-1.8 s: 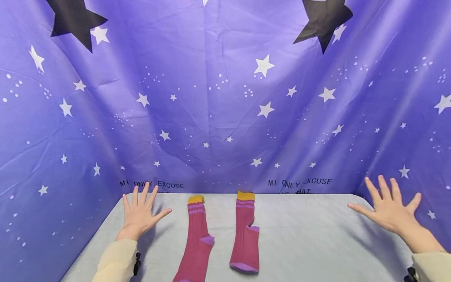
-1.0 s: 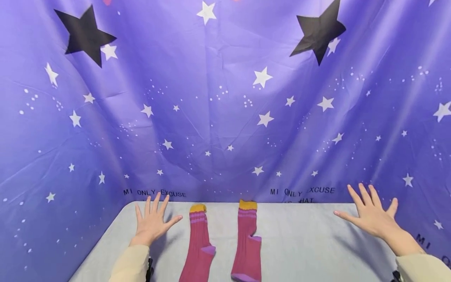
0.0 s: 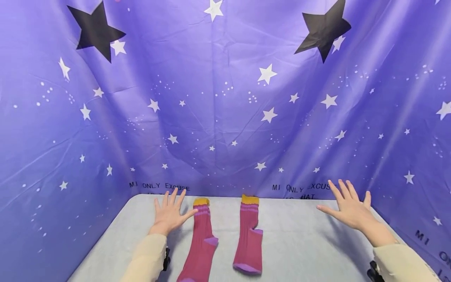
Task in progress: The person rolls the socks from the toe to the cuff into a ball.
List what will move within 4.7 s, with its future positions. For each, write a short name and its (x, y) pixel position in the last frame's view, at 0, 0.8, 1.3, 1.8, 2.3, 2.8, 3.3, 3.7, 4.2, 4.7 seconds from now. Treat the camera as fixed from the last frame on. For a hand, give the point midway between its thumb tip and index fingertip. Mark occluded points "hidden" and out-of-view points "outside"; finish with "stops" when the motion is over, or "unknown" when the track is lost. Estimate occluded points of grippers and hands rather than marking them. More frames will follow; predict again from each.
left hand: (193, 201) (201, 199) (201, 195) (200, 193) (198, 196) (203, 192) (199, 195) (207, 196) (230, 226) (239, 247)
right hand: (328, 193) (268, 193) (229, 195) (211, 197) (213, 194) (224, 187) (248, 190) (259, 191) (258, 194) (256, 197)

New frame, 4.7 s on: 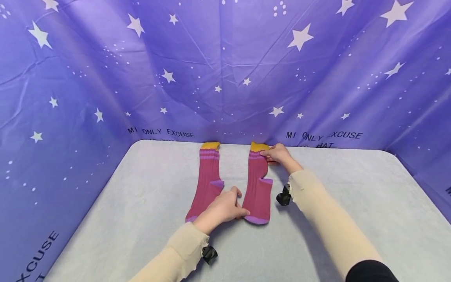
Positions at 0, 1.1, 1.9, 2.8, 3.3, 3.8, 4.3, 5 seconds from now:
magenta sock with yellow cuff: (258, 185) (208, 184) (205, 184) (209, 188) (210, 188) (211, 188) (216, 185) (221, 192)
magenta sock with yellow cuff: (208, 184) (208, 184) (208, 184) (208, 184) (208, 184) (202, 233) (213, 189) (218, 196)
left hand: (248, 206) (199, 212) (189, 213) (190, 217) (188, 217) (190, 216) (193, 216) (215, 218)
right hand: (268, 152) (224, 147) (220, 149) (205, 218) (212, 226) (208, 228) (211, 214) (232, 212)

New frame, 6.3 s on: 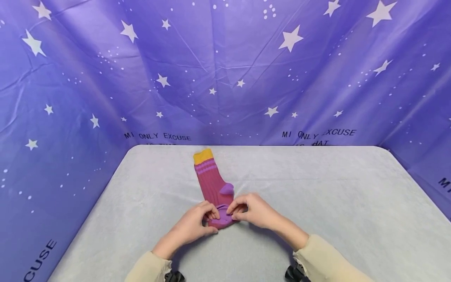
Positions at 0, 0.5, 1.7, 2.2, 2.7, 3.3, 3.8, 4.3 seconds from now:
magenta sock with yellow cuff: (212, 194) (212, 194) (219, 207) (220, 207) (221, 207) (219, 204) (218, 205) (221, 211)
left hand: (220, 228) (217, 227) (209, 213) (214, 217) (213, 217) (211, 212) (212, 212) (213, 216)
right hand: (233, 217) (235, 222) (236, 205) stops

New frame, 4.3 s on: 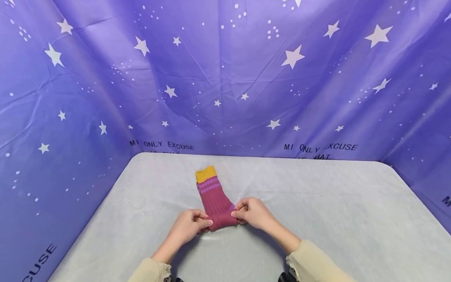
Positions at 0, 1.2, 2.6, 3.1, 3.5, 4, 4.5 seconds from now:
magenta sock with yellow cuff: (221, 219) (221, 216) (215, 214) (216, 213) (216, 211) (214, 207) (216, 206)
left hand: (214, 224) (213, 223) (210, 221) (208, 218) (207, 215) (206, 209) (209, 208)
right hand: (237, 216) (234, 216) (228, 214) (228, 210) (230, 206) (224, 208) (227, 208)

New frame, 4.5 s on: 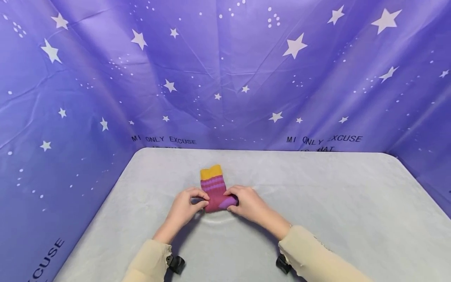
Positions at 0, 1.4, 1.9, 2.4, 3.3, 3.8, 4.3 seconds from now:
magenta sock with yellow cuff: (215, 190) (217, 183) (215, 181) (215, 179) (214, 175) (214, 172) hidden
magenta sock with yellow cuff: (218, 201) (218, 191) (217, 189) (217, 185) (215, 182) (214, 178) (213, 174)
left hand: (212, 203) (211, 191) (209, 187) (213, 188) (209, 181) (207, 177) (206, 173)
right hand: (229, 202) (229, 187) (225, 189) (225, 182) (221, 180) (221, 175) (223, 170)

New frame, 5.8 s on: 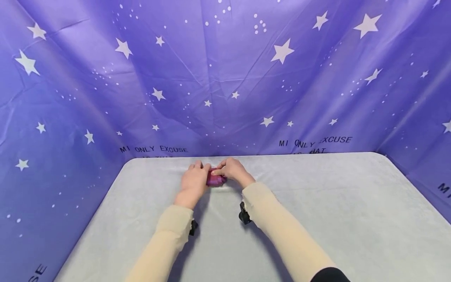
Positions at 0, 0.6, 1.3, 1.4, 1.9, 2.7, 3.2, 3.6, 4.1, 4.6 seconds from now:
magenta sock with yellow cuff: hidden hidden (238, 178) (240, 182) (245, 192) (247, 203) (251, 214) (251, 209) (248, 206) (250, 209)
magenta sock with yellow cuff: (212, 177) (214, 172) (237, 178) (239, 182) (244, 192) (249, 202) (251, 214) (251, 210) (248, 206) (249, 209)
left hand: (210, 177) (214, 173) (238, 175) (240, 177) (247, 185) (248, 198) (253, 210) (254, 205) (253, 203) (251, 203)
right hand: (217, 172) (232, 171) (252, 177) (255, 180) (260, 187) (271, 182) (264, 195) (268, 195) (264, 199) (261, 195)

